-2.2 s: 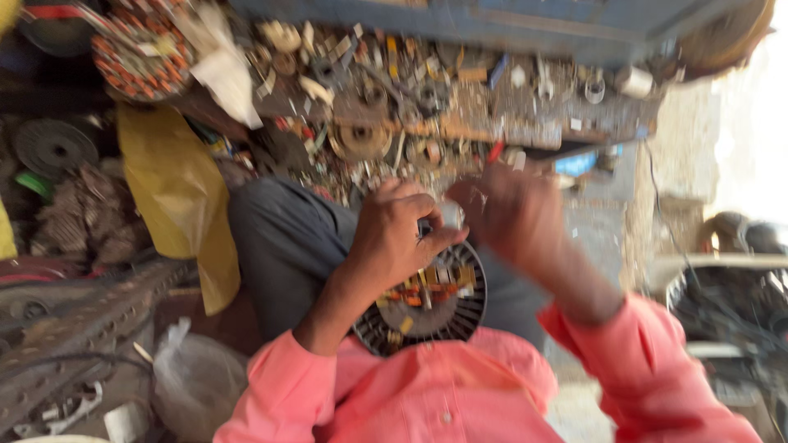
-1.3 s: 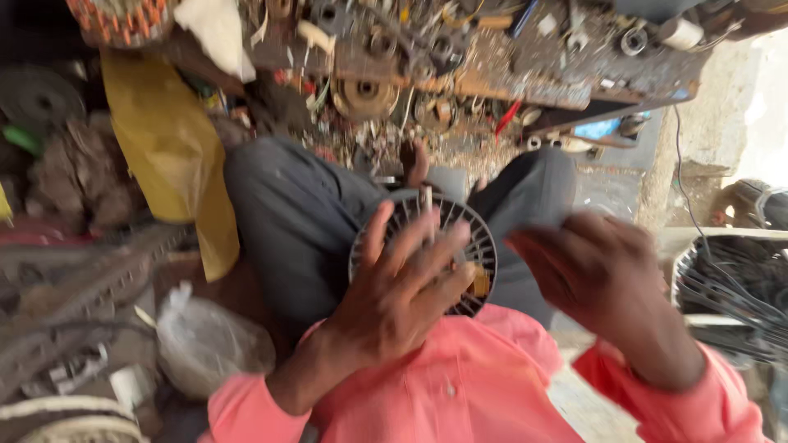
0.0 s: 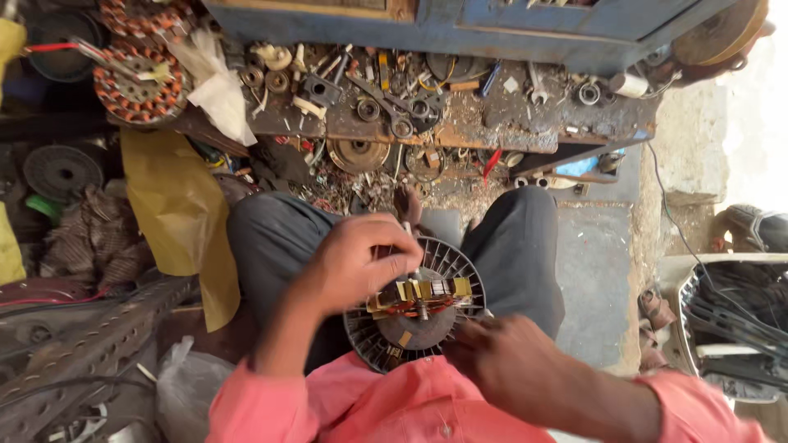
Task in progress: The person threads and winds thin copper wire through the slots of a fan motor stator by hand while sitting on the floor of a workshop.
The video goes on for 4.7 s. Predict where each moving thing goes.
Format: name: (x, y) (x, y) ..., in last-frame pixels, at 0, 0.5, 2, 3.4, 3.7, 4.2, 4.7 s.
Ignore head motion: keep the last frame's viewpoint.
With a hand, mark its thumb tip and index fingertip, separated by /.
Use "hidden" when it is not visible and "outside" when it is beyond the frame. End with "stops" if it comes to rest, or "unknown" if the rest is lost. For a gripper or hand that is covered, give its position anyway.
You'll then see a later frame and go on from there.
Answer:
fan motor stator with shaft: (420, 295) (430, 299) (432, 290) (428, 279) (426, 291) (431, 282) (448, 297)
thin copper wire: (474, 315) (492, 268) (490, 263) hidden (462, 251) (443, 214) (454, 224)
left hand: (423, 270)/(424, 262) (445, 250)/(444, 247) (462, 322)/(458, 315) (447, 306)/(456, 292) (439, 262)/(431, 254) (455, 233)/(439, 221) (460, 257)/(452, 245)
right hand: (466, 366)/(458, 357) (459, 314)/(468, 310) (502, 263)/(508, 251) (487, 282)/(482, 273) (456, 262)/(448, 254) (462, 238)/(455, 223) (462, 211)/(463, 206)

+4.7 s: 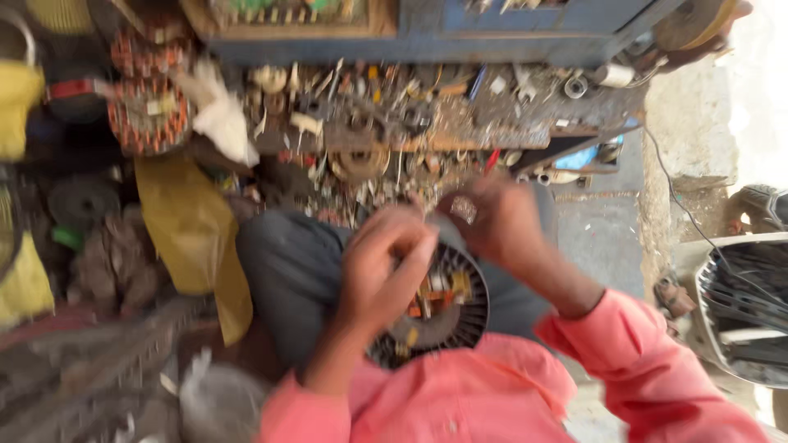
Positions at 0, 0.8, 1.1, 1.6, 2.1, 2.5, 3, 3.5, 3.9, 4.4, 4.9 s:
fan motor stator with shaft: (431, 293) (420, 289) (436, 299) (439, 276) (428, 280) (449, 255) (434, 262) (420, 266) (417, 282) (401, 287) (400, 276)
thin copper wire: (438, 221) (483, 303) (438, 232) (448, 228) (458, 278) hidden hidden hidden (414, 262) (429, 298) (419, 215)
left hand: (441, 252)/(432, 242) (435, 279)/(432, 272) (444, 266)/(431, 262) (432, 282)/(432, 266) (433, 293)/(409, 241) (445, 277)/(437, 260) (428, 268)/(427, 259) (410, 272)/(407, 265) (413, 290)/(407, 277) (396, 256)/(395, 251) (434, 224)/(412, 217)
right hand: (445, 208)/(445, 203) (483, 324)/(469, 319) (445, 228)/(446, 220) (449, 220)/(449, 209) (458, 288)/(465, 273) (470, 261)/(468, 249) (448, 266)/(449, 252) (439, 270)/(436, 254) (434, 282)/(414, 278) (441, 328)/(445, 317) (440, 202)/(434, 199)

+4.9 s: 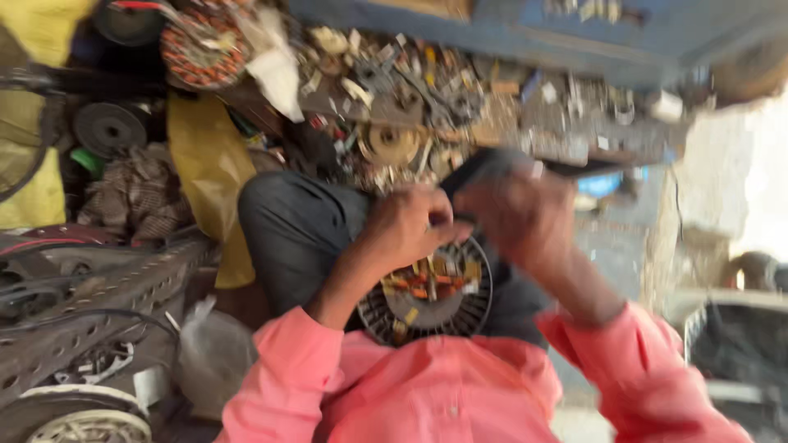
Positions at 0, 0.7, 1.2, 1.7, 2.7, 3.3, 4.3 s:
fan motor stator with shaft: (428, 276) (445, 279) (425, 269) (429, 268) (422, 277) (423, 275) (435, 281)
thin copper wire: (456, 219) (472, 174) (487, 173) (516, 281) (472, 246) (471, 283) (478, 208)
left hand: (469, 230)/(448, 219) (446, 297)/(437, 288) (446, 300)/(453, 285) (436, 273)/(435, 267) (435, 237)/(432, 232) (424, 233)/(424, 227) (441, 314)/(442, 298)
right hand: (478, 209)/(473, 205) (456, 217)/(462, 214) (512, 269)/(508, 258) (497, 323)/(478, 309) (456, 299)/(451, 294) (458, 318)/(445, 314) (476, 264)/(476, 256)

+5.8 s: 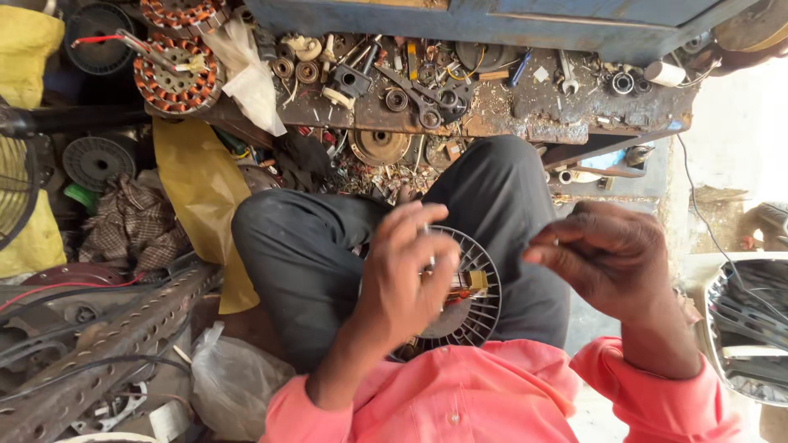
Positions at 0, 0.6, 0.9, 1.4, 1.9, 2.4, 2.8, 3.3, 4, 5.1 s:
fan motor stator with shaft: (453, 284) (455, 290) (457, 284) (452, 299) (438, 297) (430, 289) (438, 285) (440, 288) (443, 278) (446, 272)
thin copper wire: (517, 258) (529, 263) (534, 268) (452, 219) (467, 260) (439, 206) (461, 199) (461, 282) (458, 270) (465, 262)
left hand: (452, 253)/(451, 246) (453, 271)/(447, 262) (483, 328)/(470, 322) (446, 263)/(437, 264) (446, 317)/(448, 293) (426, 279)/(428, 268) (433, 320)/(436, 292) (442, 298)/(435, 286) (442, 290)/(435, 281) (447, 288)/(441, 273)
right hand: (533, 253)/(543, 244) (542, 258)/(562, 239) (544, 262)/(561, 247) (459, 193)/(473, 187) (483, 263)/(485, 256) (486, 346)/(481, 344) (462, 250)/(460, 245) (467, 283)/(475, 263) (459, 280)/(467, 268) (469, 275)/(473, 261)

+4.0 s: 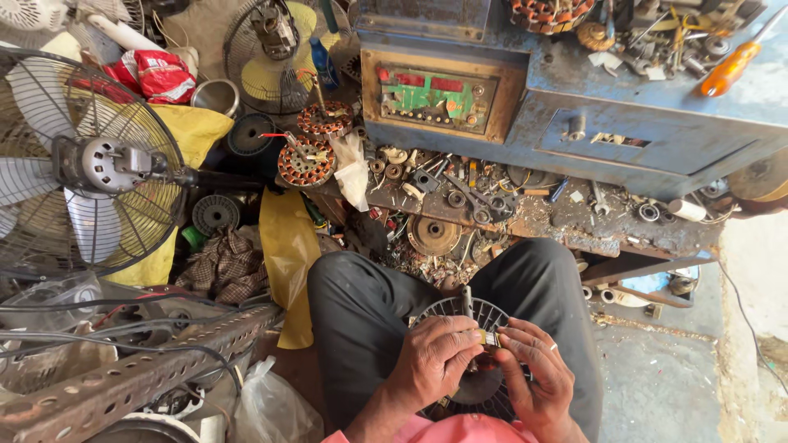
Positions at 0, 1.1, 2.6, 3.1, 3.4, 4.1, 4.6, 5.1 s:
fan motor stator with shaft: (484, 340) (486, 339) (487, 344) (472, 361) (476, 333) (484, 339) (468, 334) (475, 335)
thin copper wire: (497, 338) (505, 336) (532, 311) (498, 311) (530, 345) (508, 286) (524, 335) (564, 358)
left hand: (481, 348)/(477, 337) (486, 350)/(483, 333) (493, 372)/(506, 359) (502, 321)/(488, 318) (483, 364)/(496, 350) (488, 353)/(493, 344) (479, 367)/(488, 355) (476, 349)/(477, 338)
right hand: (498, 349)/(506, 338) (507, 349)/(512, 337) (577, 399)/(577, 398) (517, 315)/(513, 304) (556, 366)/(551, 359) (507, 327)/(504, 323) (541, 345)/(539, 334) (536, 409)/(516, 400)

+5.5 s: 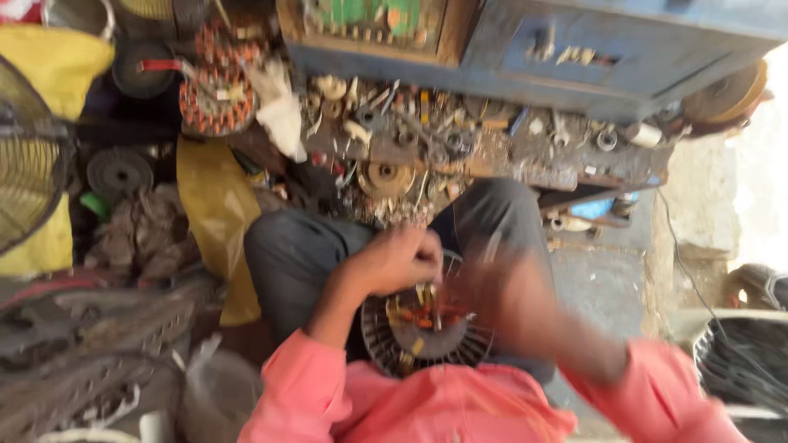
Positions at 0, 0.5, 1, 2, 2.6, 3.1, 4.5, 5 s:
fan motor stator with shaft: (428, 305) (436, 305) (446, 300) (425, 303) (450, 321) (483, 283) (434, 280) (421, 292)
thin copper wire: (474, 258) (460, 240) (452, 241) (470, 268) (475, 229) (497, 197) (434, 237) (428, 250)
left hand: (443, 272)/(433, 264) (464, 260)/(450, 254) (455, 269)/(450, 267) (441, 277)/(438, 275) (457, 278)/(452, 264) (485, 307)/(480, 295) (425, 287)/(424, 277) (415, 291)/(416, 281)
right hand: (468, 297)/(464, 291) (477, 242)/(473, 238) (461, 239)/(460, 235) (470, 327)/(457, 324) (480, 270)/(479, 270) (485, 234)/(491, 225) (440, 239)/(441, 234) (431, 251)/(428, 244)

